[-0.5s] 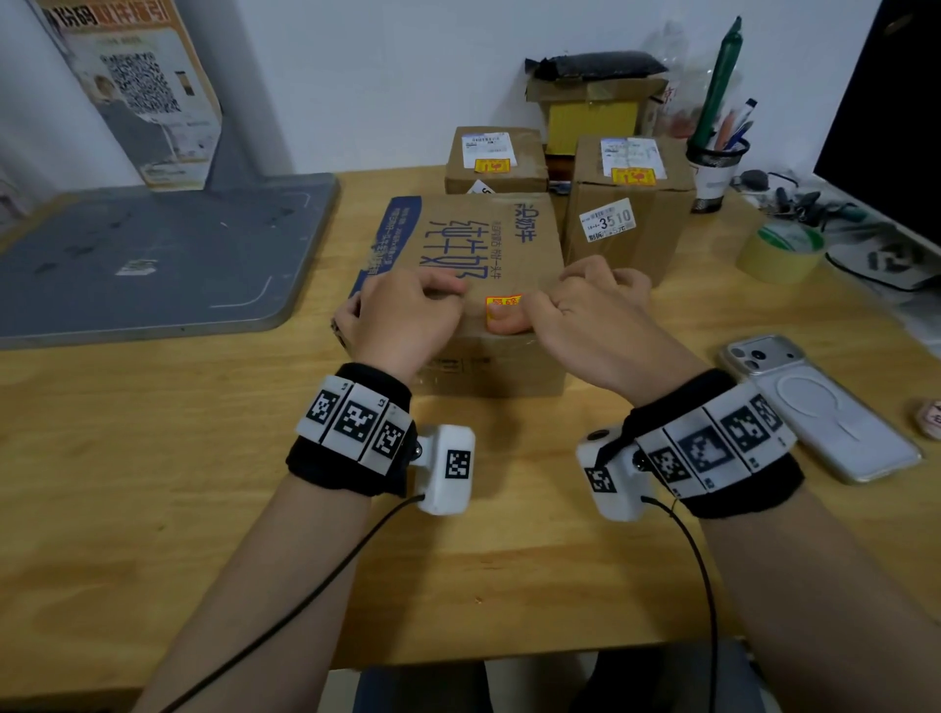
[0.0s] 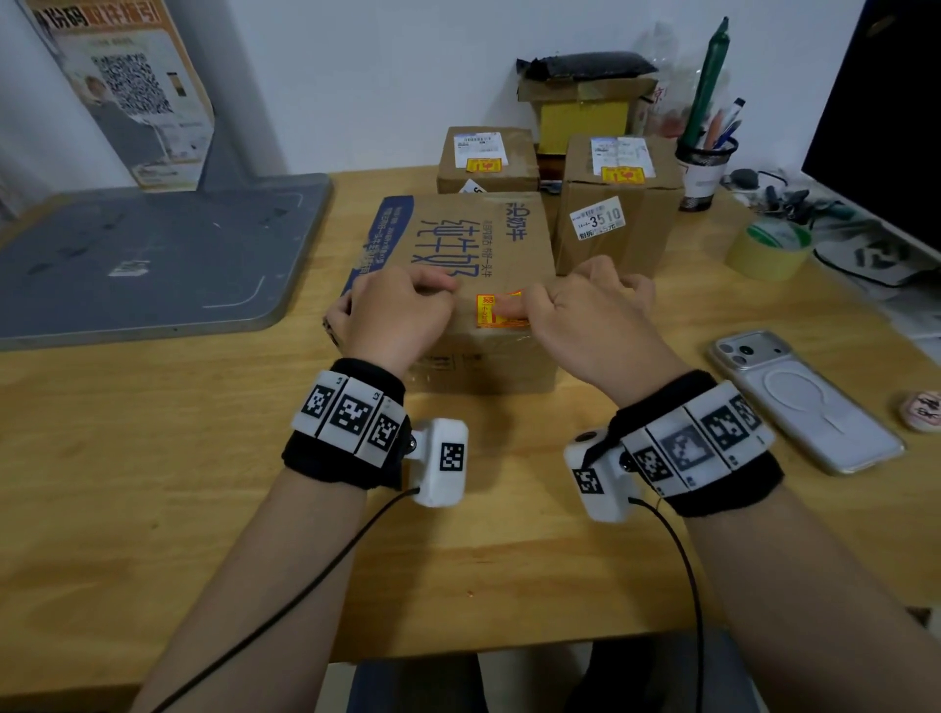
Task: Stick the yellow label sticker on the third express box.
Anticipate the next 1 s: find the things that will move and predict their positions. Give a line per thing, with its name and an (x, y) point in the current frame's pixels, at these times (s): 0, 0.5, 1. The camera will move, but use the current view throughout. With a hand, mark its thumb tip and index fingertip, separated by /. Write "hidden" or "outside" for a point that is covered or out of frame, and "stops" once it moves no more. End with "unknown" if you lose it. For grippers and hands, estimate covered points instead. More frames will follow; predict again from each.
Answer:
right hand: (532, 279)/(518, 319) (543, 279)/(520, 311) (554, 277)/(547, 318)

